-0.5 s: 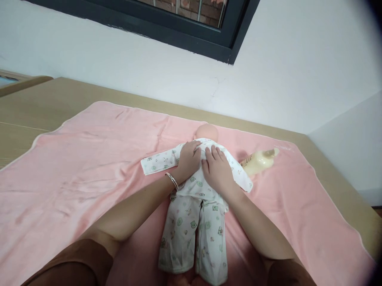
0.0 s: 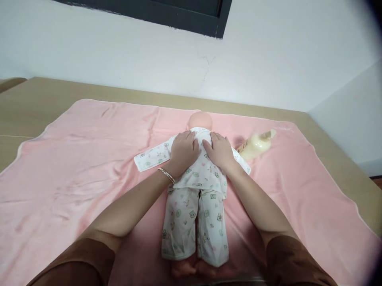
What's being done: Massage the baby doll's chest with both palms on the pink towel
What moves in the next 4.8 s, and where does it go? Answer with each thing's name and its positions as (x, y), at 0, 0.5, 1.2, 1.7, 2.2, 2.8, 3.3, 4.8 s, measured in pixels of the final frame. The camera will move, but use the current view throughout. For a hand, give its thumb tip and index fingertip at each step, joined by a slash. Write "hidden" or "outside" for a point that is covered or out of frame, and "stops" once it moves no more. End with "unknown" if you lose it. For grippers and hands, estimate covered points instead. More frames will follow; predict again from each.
right hand: (204, 141)/(208, 134) (202, 146)/(207, 135) (202, 145)/(207, 134) (202, 150)/(204, 138) (203, 144)/(208, 133) (202, 153)/(205, 141) (204, 149)/(208, 140) (202, 148)/(205, 134)

